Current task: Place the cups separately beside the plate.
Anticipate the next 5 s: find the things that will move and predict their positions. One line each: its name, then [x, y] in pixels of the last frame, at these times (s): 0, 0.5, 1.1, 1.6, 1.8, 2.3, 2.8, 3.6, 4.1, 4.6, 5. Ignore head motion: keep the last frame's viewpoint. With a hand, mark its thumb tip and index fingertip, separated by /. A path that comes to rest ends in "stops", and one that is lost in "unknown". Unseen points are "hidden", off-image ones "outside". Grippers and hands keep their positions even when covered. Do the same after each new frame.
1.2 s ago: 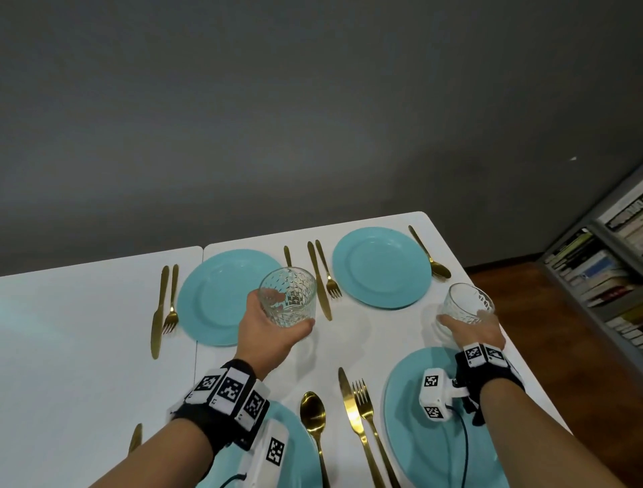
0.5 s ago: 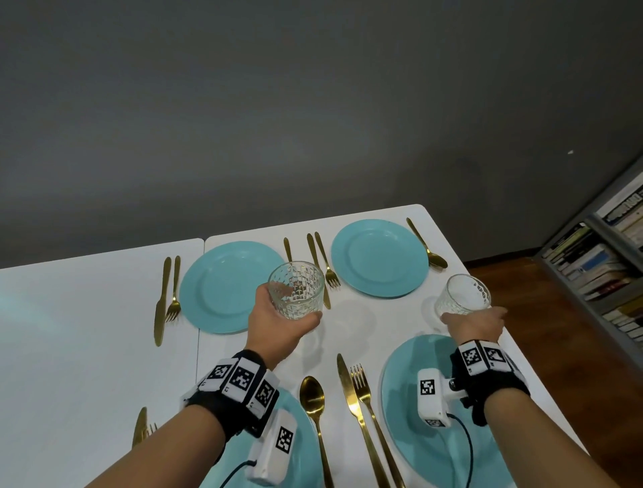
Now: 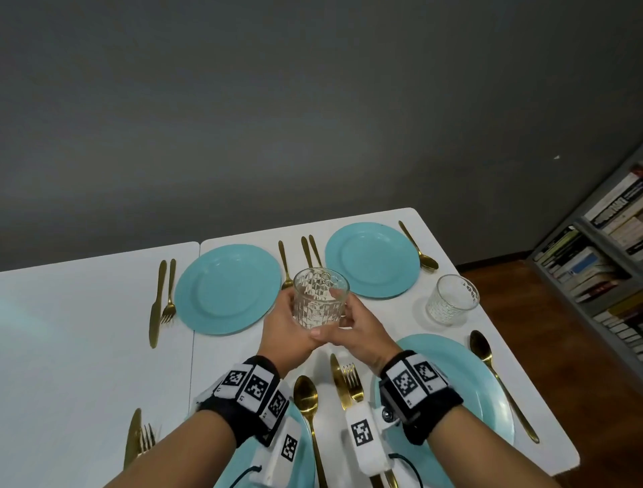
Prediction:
clear textured glass cup: [320, 298] [356, 302] [358, 313] [362, 318] [363, 319] [370, 318] stops
clear textured glass cup: hidden hidden hidden hidden hidden hidden outside outside outside outside [188, 358]
left hand: [341, 326]/[309, 289] [329, 335]/[296, 292] [307, 326]/[282, 299] [306, 322]/[280, 298] [301, 325]/[275, 301] [237, 346]/[222, 326] outside outside outside outside [26, 411]/outside
right hand: [309, 334]/[322, 291] [339, 323]/[361, 294] [342, 334]/[368, 306] [342, 338]/[371, 312] [342, 345]/[374, 313] [348, 324]/[387, 278] outside outside outside outside [173, 389]/[214, 346]

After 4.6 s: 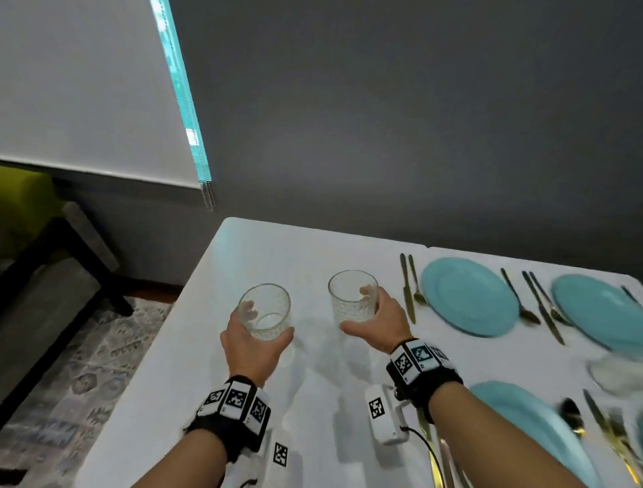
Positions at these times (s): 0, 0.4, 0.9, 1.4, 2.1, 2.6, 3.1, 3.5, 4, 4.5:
clear textured glass cup: [354, 299] [531, 347] [573, 356] [568, 355] [581, 363] stops
clear textured glass cup: [265, 312] [408, 315] [471, 323] [479, 320] [489, 323] [522, 334] [515, 339] [493, 348] [474, 341] [459, 341]
left hand: [294, 329]/[255, 302] [429, 341]/[390, 301] [487, 350]/[452, 311] [495, 346]/[464, 308] [503, 350]/[473, 311] [530, 365]/[500, 324] [490, 367]/[455, 325] [450, 350]/[431, 329] [435, 343]/[420, 326] [420, 344]/[407, 329]
right hand: [340, 326]/[358, 292] [513, 367]/[536, 344] [550, 368]/[578, 359] [545, 367]/[571, 359] [565, 380]/[621, 362] [519, 361]/[518, 320] [495, 355]/[506, 328] [478, 363]/[494, 338] [455, 357]/[473, 331] [440, 358]/[462, 329]

